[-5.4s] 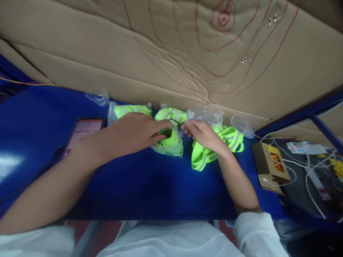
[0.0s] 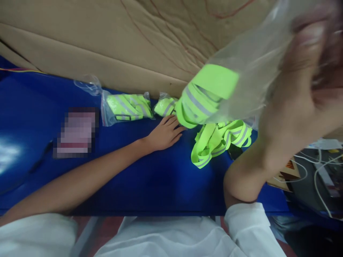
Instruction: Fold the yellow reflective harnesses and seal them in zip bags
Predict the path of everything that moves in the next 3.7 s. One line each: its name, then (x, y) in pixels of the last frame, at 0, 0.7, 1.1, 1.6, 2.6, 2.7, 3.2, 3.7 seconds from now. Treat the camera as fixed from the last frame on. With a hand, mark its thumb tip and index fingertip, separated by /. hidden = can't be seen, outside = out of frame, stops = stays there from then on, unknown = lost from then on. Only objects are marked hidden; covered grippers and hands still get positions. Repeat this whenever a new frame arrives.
yellow reflective harness: (166, 107) (166, 107) (166, 107) (176, 104) (174, 103) (174, 102) (176, 104) (176, 80)
clear zip bag: (166, 105) (166, 105) (166, 105) (181, 104) (174, 111) (173, 111) (174, 105) (170, 81)
left hand: (181, 134)/(185, 129) (181, 133)/(185, 131) (177, 123)/(181, 124) (171, 112)/(169, 99) (184, 116)/(175, 119) (182, 116)/(175, 120) (162, 92)/(158, 97) (138, 68)/(141, 80)

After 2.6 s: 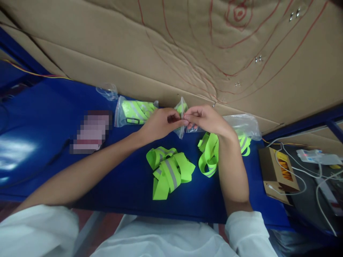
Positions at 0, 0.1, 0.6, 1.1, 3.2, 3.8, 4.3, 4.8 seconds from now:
yellow reflective harness: (181, 111) (181, 110) (182, 112) (184, 93) (186, 147) stops
yellow reflective harness: (138, 111) (138, 111) (138, 111) (138, 111) (135, 111) (163, 92) (177, 88) (177, 122)
clear zip bag: (181, 117) (180, 117) (181, 113) (181, 94) (250, 123) stops
clear zip bag: (135, 111) (135, 111) (135, 111) (135, 111) (131, 111) (164, 93) (179, 90) (179, 116)
left hand: (188, 122)/(179, 125) (186, 122)/(180, 126) (171, 101)/(167, 105) (154, 82)/(156, 91) (171, 124)/(171, 120) (149, 60)/(165, 80) (168, 88)/(164, 85) (177, 111)/(173, 113)
right hand: (182, 118)/(184, 122) (183, 117)/(184, 122) (193, 111)/(196, 121) (208, 87)/(204, 93) unknown

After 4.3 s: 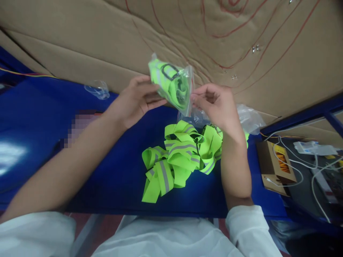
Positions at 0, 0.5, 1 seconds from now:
yellow reflective harness: (170, 84) (172, 120) (173, 118)
clear zip bag: (173, 85) (174, 113) (172, 113)
left hand: (161, 84)/(156, 80) (171, 108)/(167, 110) (173, 105)/(164, 111)
right hand: (187, 96)/(190, 99) (174, 110)/(177, 112) (181, 109)/(183, 114)

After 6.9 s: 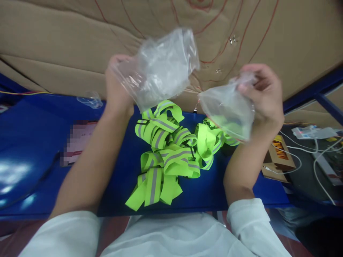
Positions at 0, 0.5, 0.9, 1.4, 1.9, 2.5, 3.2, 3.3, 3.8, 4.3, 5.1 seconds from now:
yellow reflective harness: (153, 185) (153, 185) (153, 185) (153, 185) (153, 185) (153, 185) (153, 185) (153, 185) (153, 185) (153, 185) (164, 183)
yellow reflective harness: (180, 156) (180, 156) (180, 156) (180, 156) (180, 156) (180, 156) (180, 156) (180, 156) (180, 156) (180, 156) (188, 166)
bunch of clear zip bags: (160, 69) (163, 84) (170, 89) (188, 96) (127, 86) (126, 123) (121, 129) (120, 129) (118, 135) (115, 132) (115, 132)
left hand: (154, 73)/(135, 65) (147, 57)/(170, 72) (165, 90)/(158, 73) (178, 88)/(183, 92) (129, 99)/(111, 73) (119, 134)/(113, 113) (118, 157)/(127, 134) (115, 158)/(129, 134) (104, 177)/(110, 140) (129, 179)/(143, 163) (172, 203)/(179, 185)
right hand: (240, 82)/(241, 65) (188, 83)/(184, 66) (180, 83)/(180, 64) (164, 80)/(165, 64) (159, 113)/(159, 114) (171, 125)/(173, 128) (179, 113)/(181, 118) (179, 113)/(180, 118) (179, 119)/(179, 122) (179, 120)/(178, 123) (187, 138)/(183, 127)

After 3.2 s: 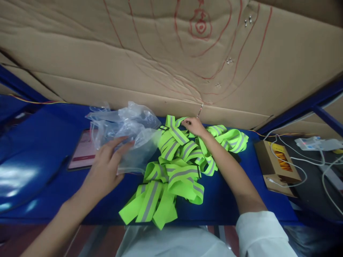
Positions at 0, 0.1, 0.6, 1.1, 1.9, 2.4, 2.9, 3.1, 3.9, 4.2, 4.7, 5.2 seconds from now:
yellow reflective harness: (150, 199) (150, 199) (150, 199) (150, 199) (164, 191) (170, 186) (170, 186) (170, 188) (171, 170) (171, 167) (169, 163) (169, 162)
yellow reflective harness: (185, 176) (185, 176) (185, 176) (185, 176) (189, 174) (190, 168) (194, 170) (194, 169) (195, 163) (196, 162) (197, 165) (200, 169)
left hand: (122, 163)/(132, 141) (119, 164)/(134, 141) (107, 183)/(117, 147) (130, 185)/(145, 169) (171, 213)/(179, 194) (179, 205)/(184, 188) (176, 218)/(183, 193) (175, 209)/(182, 191) (173, 180)/(175, 170) (168, 174)/(170, 166) (169, 169)/(169, 155) (169, 169)/(170, 155)
right hand: (181, 122)/(183, 127) (181, 122)/(182, 126) (181, 128)/(181, 130) (181, 129)/(180, 131) (188, 146)/(185, 136) (191, 190)/(188, 164) (185, 189)/(184, 163) (187, 180)/(185, 161) (188, 185)/(187, 158) (189, 183)/(187, 159) (190, 188)/(185, 162) (180, 141)/(184, 144)

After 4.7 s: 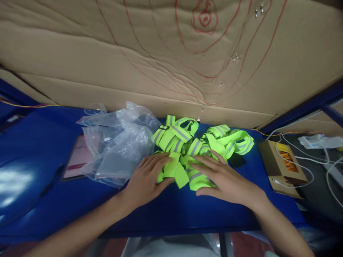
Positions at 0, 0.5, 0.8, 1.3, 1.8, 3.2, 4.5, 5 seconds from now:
yellow reflective harness: (171, 168) (172, 167) (169, 166) (168, 161) (170, 171) (190, 108) (184, 120) (180, 99)
left hand: (172, 175)/(172, 160) (172, 174)/(172, 160) (166, 171)/(166, 159) (162, 171)/(164, 160) (168, 184)/(171, 152) (162, 112)/(162, 74) (176, 87)/(187, 108) (186, 103)/(178, 80)
right hand: (195, 195)/(189, 167) (182, 144)/(186, 146) (183, 145)/(186, 147) (186, 143)/(186, 144) (180, 188)/(171, 153) (204, 116)/(199, 98) (183, 113)/(184, 99) (199, 90)/(200, 80)

